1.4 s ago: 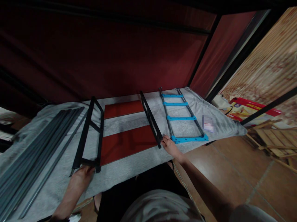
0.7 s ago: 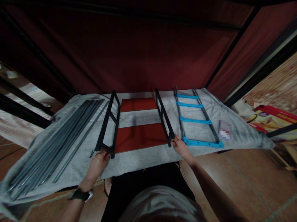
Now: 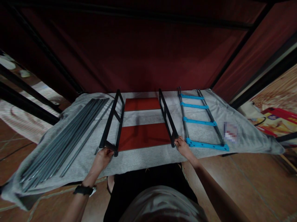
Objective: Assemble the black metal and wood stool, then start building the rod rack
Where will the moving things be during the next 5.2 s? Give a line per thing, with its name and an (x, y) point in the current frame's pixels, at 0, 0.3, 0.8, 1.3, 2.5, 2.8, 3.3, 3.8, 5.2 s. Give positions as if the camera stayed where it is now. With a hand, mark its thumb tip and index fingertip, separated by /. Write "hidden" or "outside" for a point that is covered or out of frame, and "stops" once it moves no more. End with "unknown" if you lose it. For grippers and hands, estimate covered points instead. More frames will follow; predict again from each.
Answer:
left hand: (113, 152)/(114, 152) (113, 153)/(114, 153) (111, 154)/(113, 154) (111, 154)/(113, 154) (112, 154)/(113, 155) (111, 153)/(114, 154) (113, 153)/(113, 154) (112, 153)/(113, 155) (147, 129)/(147, 126)
right hand: (176, 142)/(174, 144) (176, 143)/(174, 144) (176, 144)/(174, 143) (176, 144)/(174, 144) (176, 144)/(175, 143) (176, 144)/(175, 143) (176, 144)/(175, 144) (175, 143)/(174, 143) (171, 143)/(169, 140)

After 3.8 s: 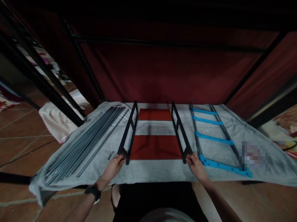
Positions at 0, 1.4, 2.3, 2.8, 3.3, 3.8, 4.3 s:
wide red-brown wooden board: (155, 147) (154, 147) (155, 146) (155, 151) (154, 153) (154, 152) (151, 154)
left hand: (124, 160)/(125, 162) (159, 139)/(158, 136) (163, 139)/(162, 136) (164, 148)/(164, 146) (171, 153)/(174, 143) (182, 151)/(194, 144) (185, 152)/(195, 147)
right hand: (188, 159)/(186, 159) (183, 158)/(181, 154) (184, 158)/(183, 158) (184, 158)/(183, 156) (185, 159)/(182, 153) (188, 160)/(183, 157) (189, 159)/(184, 157)

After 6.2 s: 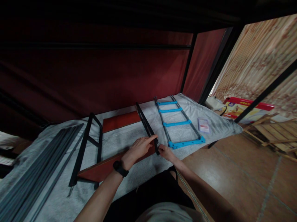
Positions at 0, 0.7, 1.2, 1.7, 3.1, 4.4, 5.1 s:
wide red-brown wooden board: (118, 162) (118, 162) (118, 162) (118, 163) (119, 164) (123, 167) (125, 166)
black metal side frame: (88, 149) (88, 149) (88, 149) (88, 149) (88, 149) (85, 156) (87, 157)
left hand: (151, 146)/(157, 136) (150, 146)/(157, 136) (151, 147)/(157, 137) (150, 146)/(157, 136) (152, 148)/(159, 139) (92, 191)/(98, 189) (92, 189)/(96, 185)
right hand: (160, 150)/(158, 152) (160, 149)/(158, 152) (161, 151)/(159, 154) (159, 150)/(157, 152) (162, 143)/(159, 144) (84, 181)/(73, 171) (87, 179)/(77, 177)

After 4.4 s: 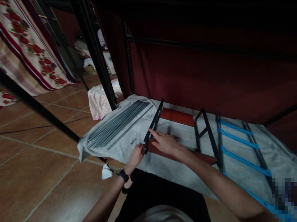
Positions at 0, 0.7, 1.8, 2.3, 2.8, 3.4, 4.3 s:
left hand: (143, 150)/(146, 152) (144, 149)/(147, 149) (144, 151)/(146, 149) (144, 150)/(145, 151) (145, 151)/(146, 150) (143, 150)/(147, 150) (147, 146)/(150, 134)
right hand: (153, 142)/(149, 130) (152, 142)/(147, 136) (153, 142)/(148, 136) (153, 142)/(147, 136) (153, 142)/(147, 136) (152, 143)/(147, 136) (160, 147)/(156, 137)

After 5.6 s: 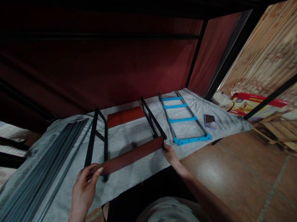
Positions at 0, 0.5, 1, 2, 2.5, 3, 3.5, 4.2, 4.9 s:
wide red-brown wooden board: (133, 155) (132, 157) (131, 158) (129, 158) (131, 159) (136, 157) (137, 157) stops
black metal side frame: (97, 141) (97, 142) (97, 142) (95, 143) (98, 143) (100, 148) stops
small metal screw: hidden hidden hidden hidden hidden (73, 188) (72, 189) (80, 179) (80, 178)
left hand: (100, 169)/(97, 166) (101, 169)/(98, 167) (100, 169)/(98, 166) (100, 169)/(98, 163) (99, 172)/(88, 165) (67, 194)/(74, 187) (72, 190)/(68, 194) (75, 182)/(82, 181) (78, 179)/(83, 178)
right hand: (167, 152)/(161, 144) (167, 152)/(162, 145) (161, 142)/(161, 131) (158, 143)/(154, 132) (154, 146)/(151, 142) (156, 147)/(153, 142) (156, 147)/(153, 141) (159, 146)/(157, 143) (157, 147)/(155, 141)

